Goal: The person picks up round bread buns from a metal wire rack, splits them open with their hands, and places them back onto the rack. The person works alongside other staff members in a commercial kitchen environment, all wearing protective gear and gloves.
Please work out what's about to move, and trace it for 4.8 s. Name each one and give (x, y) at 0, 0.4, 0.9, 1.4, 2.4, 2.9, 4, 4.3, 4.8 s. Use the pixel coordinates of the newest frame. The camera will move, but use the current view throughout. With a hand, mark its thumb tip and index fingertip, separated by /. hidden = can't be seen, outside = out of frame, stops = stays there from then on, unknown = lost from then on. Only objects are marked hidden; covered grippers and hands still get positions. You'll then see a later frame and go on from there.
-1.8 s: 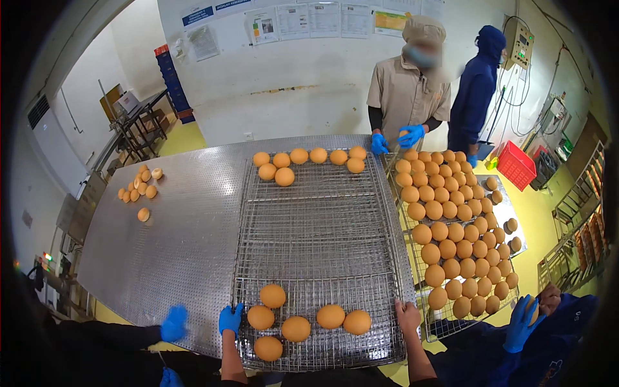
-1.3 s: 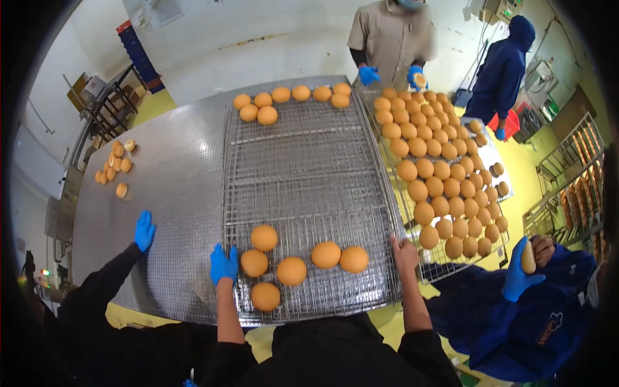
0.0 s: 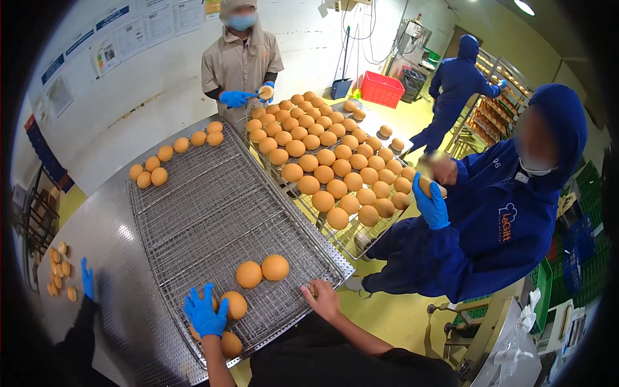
round golden bun: (208, 304) (213, 309) (220, 315) (197, 325) stops
round golden bun: (197, 329) (200, 328) (201, 330) (201, 337) (201, 351) stops
round golden bun: (233, 305) (244, 312) (250, 320) (220, 316) (216, 314) (248, 321) (250, 328) stops
round golden bun: (249, 275) (249, 275) (249, 275) (249, 275) (245, 275) (269, 308) (273, 312) stops
round golden bun: (276, 268) (276, 268) (276, 268) (248, 321) (298, 294) stops
round golden bun: (338, 219) (338, 219) (338, 219) (338, 219) (338, 219) (338, 219) (338, 219) (338, 219) (321, 200)
small knife: hidden hidden (288, 307) (253, 319) (248, 287) (270, 302) (293, 311) (298, 315) (358, 289)
left hand: (225, 304)/(209, 288) (249, 312)/(237, 299) (259, 318)/(241, 303) (238, 322)/(213, 307) (233, 328)/(207, 300) (264, 325)/(250, 300) (229, 315)/(207, 299) (284, 281)/(293, 257) (329, 219)/(329, 202)
right hand: (304, 289)/(311, 284) (301, 291)/(309, 286) (282, 310)/(290, 300) (248, 326)/(245, 306) (243, 299)/(246, 282) (267, 310)/(268, 294) (286, 313)/(288, 298) (291, 318)/(292, 305) (352, 295)/(359, 284)

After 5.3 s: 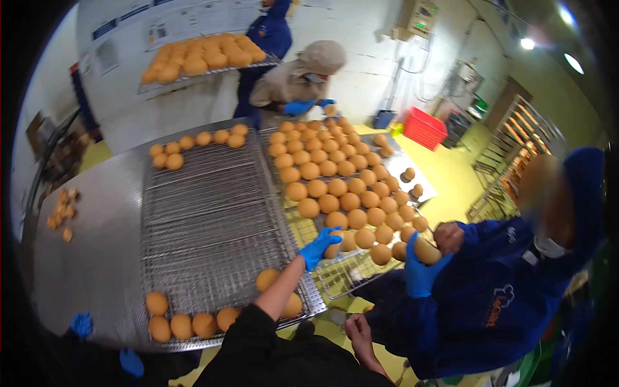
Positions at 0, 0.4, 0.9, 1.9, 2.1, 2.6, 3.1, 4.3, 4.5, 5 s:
round golden bun: (330, 246) (219, 328) outside outside outside outside outside outside outside outside
small knife: hidden hidden hidden outside outside outside outside (241, 385) outside outside
left hand: (336, 241)/(339, 231) (193, 330)/(213, 295) outside/(172, 364) outside outside outside outside outside/(180, 384) outside/(175, 381) outside/(179, 383)
right hand: (349, 320)/(349, 321) (299, 321)/(300, 325) (266, 384)/(267, 386) outside outside outside outside (241, 378)/(249, 376) outside outside

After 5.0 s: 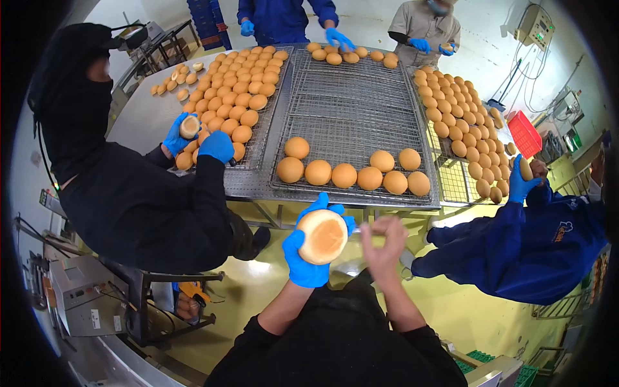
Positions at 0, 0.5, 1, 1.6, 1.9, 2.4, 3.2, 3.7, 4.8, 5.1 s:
round golden bun: (322, 237) (314, 228) (313, 236) (312, 242) (310, 248) (313, 249) (323, 249) (322, 263) (322, 148) (322, 148)
small knife: (360, 230) (362, 231) (357, 234) (346, 278) (346, 271) (353, 263) (337, 280) hidden hidden hidden
left hand: (293, 230)/(321, 198) (286, 212)/(321, 194) (282, 221)/(323, 201) (277, 233)/(310, 202) (272, 245)/(302, 204) (273, 245)/(305, 205) (293, 240)/(327, 206) (315, 247)/(332, 243) (256, 136)/(244, 133) (243, 156)/(226, 153)
right hand: (361, 233)/(372, 232) (363, 238)/(378, 236) (349, 241)/(362, 237) (335, 274)/(352, 272) (345, 264)/(360, 263) (350, 259)/(366, 260) (334, 271)/(347, 271) (373, 239)/(381, 242) (392, 252)/(400, 246) (381, 240)/(387, 238)

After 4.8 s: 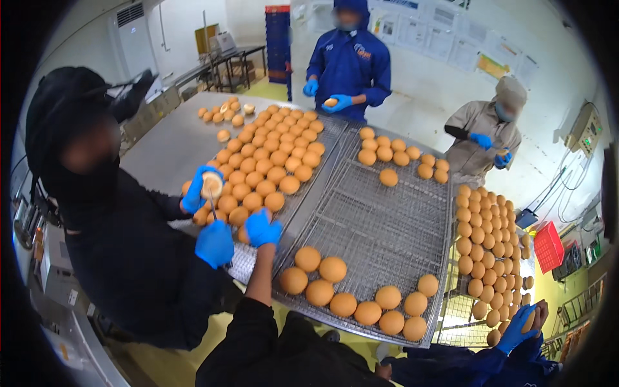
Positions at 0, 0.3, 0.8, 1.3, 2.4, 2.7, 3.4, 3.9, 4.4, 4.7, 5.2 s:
round golden bun: (247, 233) (245, 229) (321, 274) (369, 385) outside outside outside outside outside (344, 386) outside
small knife: hidden hidden (330, 318) outside outside outside outside outside outside outside outside
left hand: (272, 222)/(261, 214) (255, 230)/(240, 220) (299, 257)/(338, 237) (349, 384)/(391, 346) outside/(394, 386) outside outside unknown
right hand: (370, 358)/(381, 355) (360, 354)/(367, 352) (325, 313)/(341, 314) outside outside outside outside outside (373, 386)/outside outside outside

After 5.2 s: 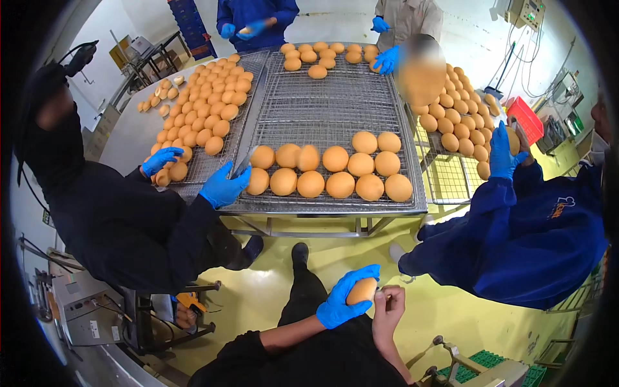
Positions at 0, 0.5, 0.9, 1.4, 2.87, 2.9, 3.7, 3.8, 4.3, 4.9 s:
round golden bun: (361, 292) (358, 295) (337, 274) (329, 258) (353, 263) (352, 261) (310, 159) (312, 159) (315, 155) (314, 154)
small knife: (380, 293) (381, 297) (380, 288) (396, 283) hidden hidden hidden hidden hidden (372, 227)
left hand: (371, 303)/(373, 272) (367, 308)/(370, 275) (317, 256)/(348, 239) (299, 234)/(336, 215) (361, 264)/(368, 244) (361, 266)/(368, 248) (313, 174)/(332, 156) (312, 178)/(333, 163) (320, 170)/(336, 152) (350, 176)/(356, 166)
right hand: (381, 289)/(385, 292) (378, 294)/(383, 296) (374, 287)/(381, 288) (387, 284)/(398, 282) (388, 259)/(392, 265) (392, 266)/(395, 272) (361, 300)/(365, 307) (360, 304)/(364, 310) (387, 278)/(393, 283) (368, 233)/(366, 244)

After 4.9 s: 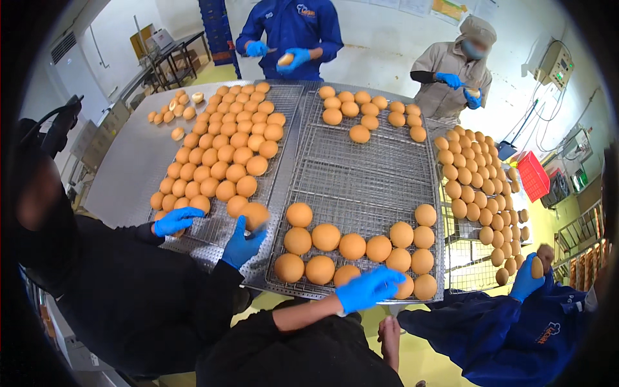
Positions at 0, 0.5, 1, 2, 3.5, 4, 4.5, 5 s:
round golden bun: hidden hidden hidden hidden hidden (237, 209) (230, 191) (390, 333)
small knife: (393, 313) (330, 373) outside outside (317, 344) (408, 305) (382, 324) (397, 348)
left hand: (394, 290)/(399, 278) (373, 328)/(376, 324) outside outside (330, 361)/(335, 354) (274, 202)/(271, 200) (249, 196)/(236, 191) (357, 316)/(399, 278)
right hand: (389, 319)/(384, 326) (415, 317)/(406, 311) (327, 354)/(338, 352) unknown

